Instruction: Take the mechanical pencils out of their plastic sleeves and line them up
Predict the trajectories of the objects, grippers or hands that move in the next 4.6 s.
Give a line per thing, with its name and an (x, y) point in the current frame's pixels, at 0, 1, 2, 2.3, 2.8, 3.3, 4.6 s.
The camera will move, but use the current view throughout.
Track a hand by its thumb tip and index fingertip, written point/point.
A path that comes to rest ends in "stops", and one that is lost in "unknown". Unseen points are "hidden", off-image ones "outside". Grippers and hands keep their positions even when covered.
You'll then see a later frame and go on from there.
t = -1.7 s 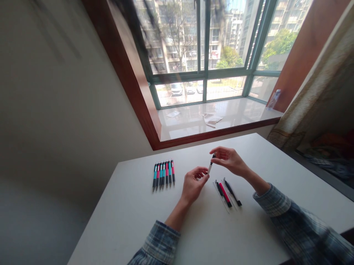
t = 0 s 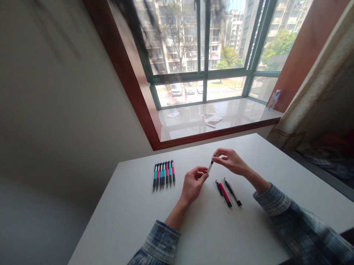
white pencil with black grip: (210, 166) (211, 166) (210, 166) (211, 166) (210, 166) (213, 163) (206, 158)
left hand: (210, 174)/(209, 171) (209, 174)/(209, 171) (210, 174)/(209, 171) (209, 174)/(209, 171) (210, 174)/(210, 172) (209, 174)/(210, 164) (195, 162)/(195, 160)
right hand: (213, 159)/(212, 159) (212, 161)/(211, 160) (212, 162)/(210, 160) (212, 161)/(213, 162) (212, 161)/(213, 161) (216, 152)/(214, 155) (216, 155)/(216, 156)

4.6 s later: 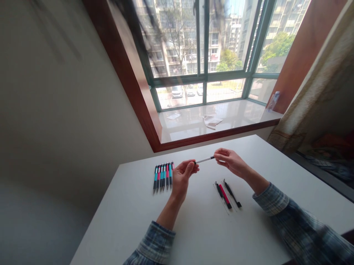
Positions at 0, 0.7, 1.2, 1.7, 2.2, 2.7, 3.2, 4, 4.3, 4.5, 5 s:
white pencil with black grip: (204, 160) (185, 165) (177, 173) (174, 175) (177, 173) stops
left hand: (194, 164)/(195, 161) (151, 167)/(156, 163) (148, 170)/(153, 167) (153, 172)/(158, 169) (159, 173)/(165, 171) (179, 182)/(183, 182) (185, 185)/(188, 187) (231, 187)/(228, 178) (233, 189)/(229, 181) (233, 190)/(230, 183) (238, 190)/(239, 185)
right hand: (215, 157)/(215, 157) (191, 177)/(189, 172) (181, 181)/(178, 176) (175, 183)/(173, 181) (181, 182)/(176, 180) (234, 186)/(230, 174) (234, 186)/(230, 179) (224, 157)/(223, 159) stops

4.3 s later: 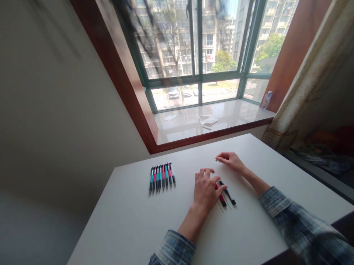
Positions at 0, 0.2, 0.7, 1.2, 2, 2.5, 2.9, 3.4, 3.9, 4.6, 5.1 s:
black pencil grip section: (223, 187) (223, 187) (227, 184) (203, 172) (206, 173) (206, 173) (206, 174) (207, 174) (209, 175) (210, 174) (200, 179)
left hand: (226, 187)/(222, 179) (226, 188)/(223, 182) (230, 188)/(231, 183) (206, 172)/(206, 166) (208, 173)/(208, 166) (209, 174)/(208, 167) (209, 174)/(209, 167) (210, 174)/(209, 167) (211, 176)/(214, 169) (212, 175)/(213, 168) (202, 175)/(200, 172)
right hand: (217, 158)/(216, 161) (217, 159)/(217, 161) (217, 157)/(217, 160) (216, 166)/(213, 163) (215, 172)/(212, 169) (214, 172)/(212, 170) (213, 171)/(212, 172) (213, 170)/(211, 171) (212, 167)/(219, 178) (212, 167)/(216, 174) (238, 211)/(223, 180)

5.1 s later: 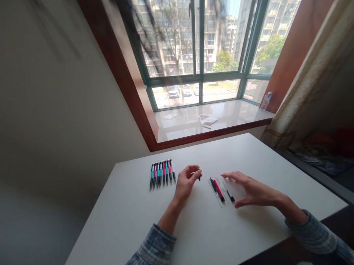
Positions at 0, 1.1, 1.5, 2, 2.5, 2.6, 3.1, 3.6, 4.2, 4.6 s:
black pencil grip section: (199, 175) (189, 173) (193, 174) (193, 174) (194, 174) (194, 175) (195, 176) (199, 180) stops
clear pencil barrel with black clip: (230, 196) (195, 181) (195, 180) (196, 181) (197, 181) (197, 181) (197, 183) stops
thin refill tube: (224, 194) (224, 194) (224, 194) (223, 194) (227, 197) (227, 197) (227, 197) (227, 197) (227, 197) (234, 193)
left hand: (202, 171)/(200, 169) (195, 176)/(193, 171) (198, 177)/(196, 172) (198, 177)/(197, 172) (199, 177)/(197, 172) (199, 177)/(198, 173) (201, 179)/(199, 174) (204, 184)/(203, 179) stops
right hand: (235, 205)/(222, 176) (209, 184)/(204, 172) (226, 185)/(224, 186) (233, 207)/(226, 207) (235, 197)/(232, 196) (232, 192)/(229, 190) (225, 188)/(226, 190) (205, 177)/(205, 176) (218, 180)/(218, 183) (240, 198)/(241, 203)

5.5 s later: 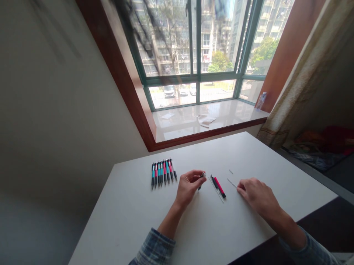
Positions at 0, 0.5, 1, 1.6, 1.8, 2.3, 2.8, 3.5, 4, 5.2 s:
black pencil grip section: (202, 175) (201, 176) hidden hidden hidden hidden hidden (194, 170) (194, 168) (202, 157)
clear pencil barrel with black clip: (201, 182) (201, 182) (201, 182) (197, 175) stops
thin refill tube: (235, 186) (216, 165) (207, 165) (197, 167) (195, 163) (195, 163) (197, 164) (197, 165) hidden (198, 166)
small metal spring: (231, 172) (231, 172) (231, 172) (231, 172) (227, 172) (214, 164) (181, 155) (181, 160) hidden hidden
left hand: (208, 179)/(207, 175) (207, 179)/(205, 175) (208, 179)/(206, 175) (200, 173)/(198, 169) (198, 171)/(196, 166) (198, 171)/(196, 167) (198, 172)/(196, 168) (199, 172)/(197, 167) (199, 170)/(192, 159) (197, 173)/(197, 172)
right hand: (240, 188)/(241, 192) (217, 167)/(218, 170) (208, 165)/(210, 167) (225, 163)/(224, 162) (231, 170)/(228, 168) (220, 165)/(217, 165) (202, 155)/(201, 150) (199, 163)/(196, 158) (196, 170)/(192, 162) (205, 153)/(204, 146)

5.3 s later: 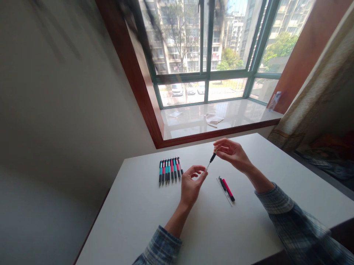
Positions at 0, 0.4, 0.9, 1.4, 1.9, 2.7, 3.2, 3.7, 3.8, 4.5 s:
right hand: (216, 154)/(215, 147) (212, 160)/(210, 153) (211, 160)/(208, 153) (211, 160)/(209, 160) (210, 163)/(210, 161) (210, 165)/(210, 163) (210, 164)/(206, 161) (210, 164)/(208, 163) (210, 165)/(210, 163) (208, 166)/(214, 165)

